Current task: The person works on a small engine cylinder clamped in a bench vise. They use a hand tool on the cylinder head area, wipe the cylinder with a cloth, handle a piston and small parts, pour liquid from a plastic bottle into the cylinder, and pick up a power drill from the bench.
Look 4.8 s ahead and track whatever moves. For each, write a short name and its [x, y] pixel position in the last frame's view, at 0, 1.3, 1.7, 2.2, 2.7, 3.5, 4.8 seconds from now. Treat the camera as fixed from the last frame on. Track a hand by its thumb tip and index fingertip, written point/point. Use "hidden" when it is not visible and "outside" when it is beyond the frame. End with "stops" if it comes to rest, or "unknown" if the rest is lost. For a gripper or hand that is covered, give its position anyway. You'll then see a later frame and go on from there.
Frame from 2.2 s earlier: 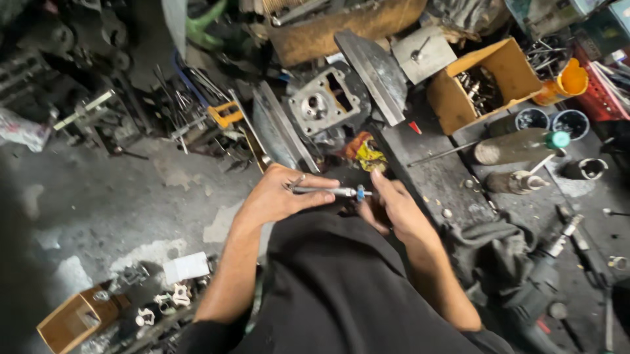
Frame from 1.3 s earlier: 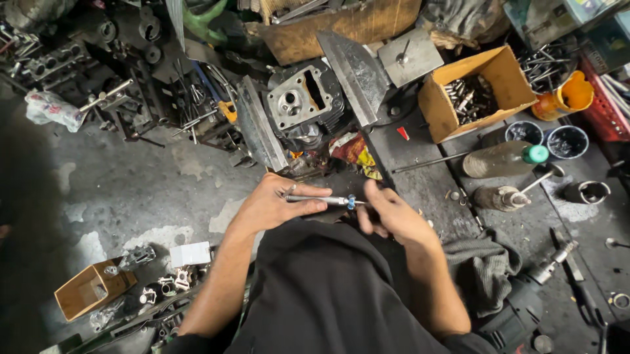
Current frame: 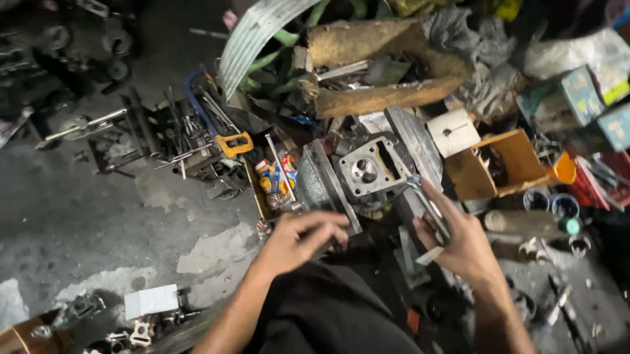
T-handle valve seat cutter with blue head: [431, 209] [415, 235] [404, 214] [384, 189] [400, 232] [389, 210] [385, 189]
left hand: [330, 229]/[343, 223] [347, 187]/[343, 169] [343, 157]/[337, 141] [353, 238]/[340, 247] [349, 240]/[347, 192] [351, 244]/[343, 237] [378, 215]/[365, 214]
right hand: [417, 229]/[426, 185] [411, 229]/[408, 230] [459, 211]/[447, 197] [399, 208]/[389, 177] [414, 266]/[419, 235] [431, 207]/[410, 177] [424, 219]/[410, 176]

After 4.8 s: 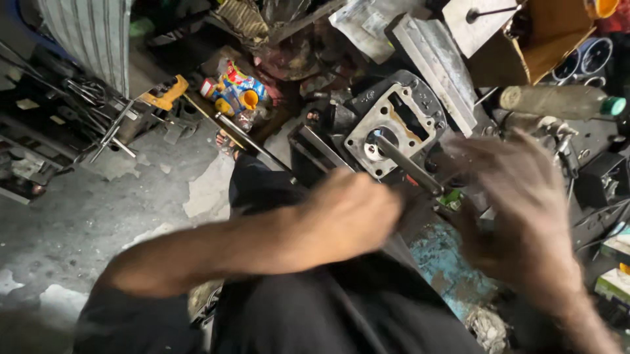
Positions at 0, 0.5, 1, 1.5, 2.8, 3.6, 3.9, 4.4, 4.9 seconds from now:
T-handle valve seat cutter with blue head: [408, 166] [418, 182] [418, 177] [397, 158] [399, 153] [435, 180] [407, 162] [407, 165] [428, 184]
left hand: [412, 212]/[391, 205] [368, 253]/[361, 160] [552, 158]/[514, 132] [351, 237]/[340, 219] [355, 226]/[336, 225] [535, 173]/[507, 148] [440, 206]/[382, 196] [348, 232]/[334, 159] [531, 179]/[495, 156]
right hand: [472, 205]/[454, 165] [426, 236]/[432, 215] [459, 188]/[435, 170] [414, 183]/[406, 138] [427, 187]/[403, 146] [448, 179]/[411, 166] [480, 198]/[500, 140] [418, 204]/[418, 182] [431, 160]/[394, 164]

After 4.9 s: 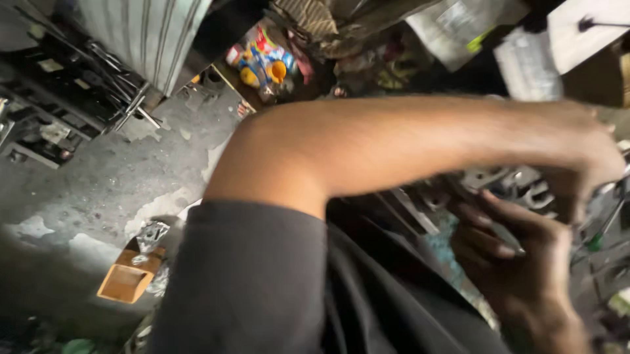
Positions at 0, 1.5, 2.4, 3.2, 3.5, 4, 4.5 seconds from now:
T-handle valve seat cutter with blue head: [487, 218] [477, 197] [470, 190] [489, 208] [488, 211] [454, 183] [487, 216]
left hand: [610, 230]/[565, 191] [435, 304]/[449, 212] [422, 249]/[406, 236] [585, 211]/[604, 176] [584, 235]/[501, 161] [407, 269]/[406, 199] [588, 197]/[605, 127]
right hand: [507, 206]/[462, 203] [481, 245]/[486, 213] [498, 250]/[489, 191] [489, 207]/[471, 204] [567, 217]/[562, 180] [465, 226]/[472, 182] [469, 231]/[482, 209]

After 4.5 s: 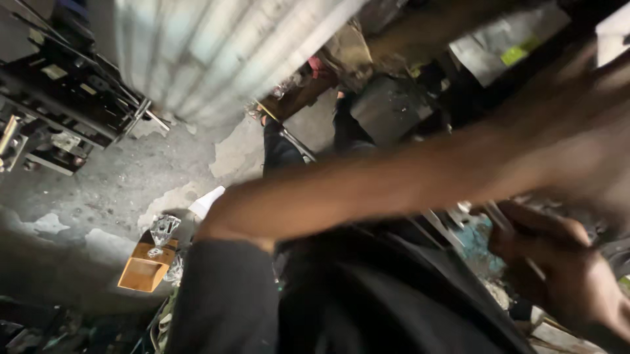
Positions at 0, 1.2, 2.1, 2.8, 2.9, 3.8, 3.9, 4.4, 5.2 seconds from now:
T-handle valve seat cutter with blue head: [510, 228] [488, 207] [506, 220] [529, 251] [526, 232] [475, 198] [475, 196] [504, 214] [487, 200]
left hand: [619, 215]/outside [460, 305]/[457, 241] [469, 266]/[440, 261] outside outside [429, 289]/[431, 218] [433, 287]/[432, 211] outside [447, 294]/[435, 250]
right hand: [493, 244]/[503, 217] [496, 258]/[503, 210] [566, 289]/[566, 241] [511, 236]/[514, 212] [523, 232]/[511, 211] [477, 240]/[498, 201] [485, 252]/[497, 211] [514, 220]/[486, 205] [485, 254]/[506, 210]

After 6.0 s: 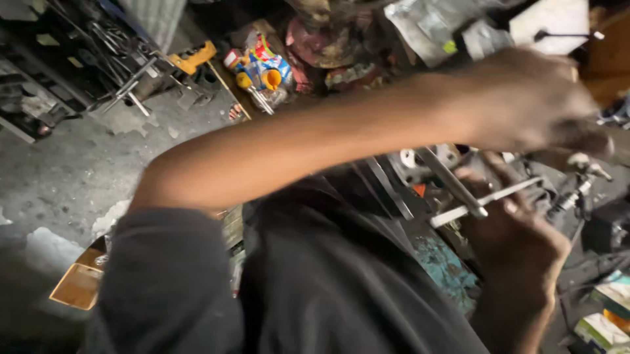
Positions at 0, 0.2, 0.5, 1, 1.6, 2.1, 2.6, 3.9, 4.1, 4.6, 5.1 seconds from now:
T-handle valve seat cutter with blue head: [451, 180] [444, 173] [428, 163] [476, 231] [447, 180] [446, 185] [453, 202] [463, 220] [449, 192] [434, 173] [467, 254]
left hand: [556, 153]/[536, 143] [457, 216]/[402, 203] [374, 204]/[379, 168] [552, 177]/[572, 121] [431, 222]/[411, 212] [410, 262]/[429, 202] [548, 219]/[548, 188] [552, 217]/[557, 188] [586, 200]/[557, 163] [380, 245]/[363, 236] [427, 248]/[461, 193]
right hand: [517, 207]/[493, 173] [519, 210]/[552, 153] [446, 200]/[448, 165] [457, 221]/[451, 216] [510, 222]/[519, 184] [437, 238]/[448, 210] [471, 209]/[448, 186] [465, 214]/[446, 205] [475, 221]/[460, 204] [442, 223]/[446, 156] [439, 225]/[438, 206]

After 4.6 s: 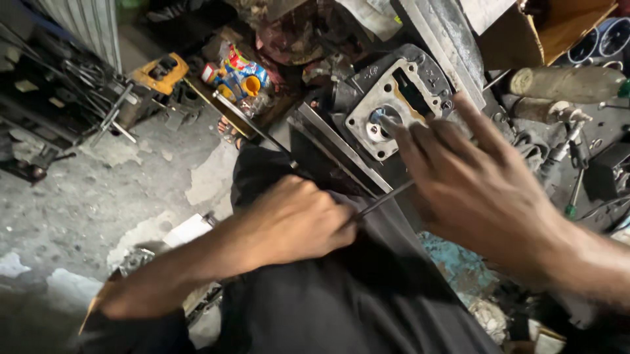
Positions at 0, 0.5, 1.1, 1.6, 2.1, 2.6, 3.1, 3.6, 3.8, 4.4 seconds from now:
T-handle valve seat cutter with blue head: [402, 138] [453, 213] [451, 150] [410, 148] [452, 173] [415, 146] [416, 154] [460, 178] [421, 151] [549, 197]
left hand: [364, 220]/[347, 215] [407, 212]/[428, 151] [468, 162]/[398, 138] [358, 240]/[341, 150] [556, 156]/[583, 101] [411, 190]/[413, 162] [382, 239]/[385, 167] [523, 176]/[531, 154] [532, 104]/[526, 78] [301, 116]/[302, 111]
right hand: [419, 186]/[408, 118] [421, 190]/[421, 173] [523, 151]/[551, 101] [421, 193]/[426, 151] [442, 165]/[421, 158] [523, 162]/[531, 117] [419, 190]/[427, 160] [454, 150]/[440, 161] [476, 184]/[449, 162] [517, 214]/[522, 201]

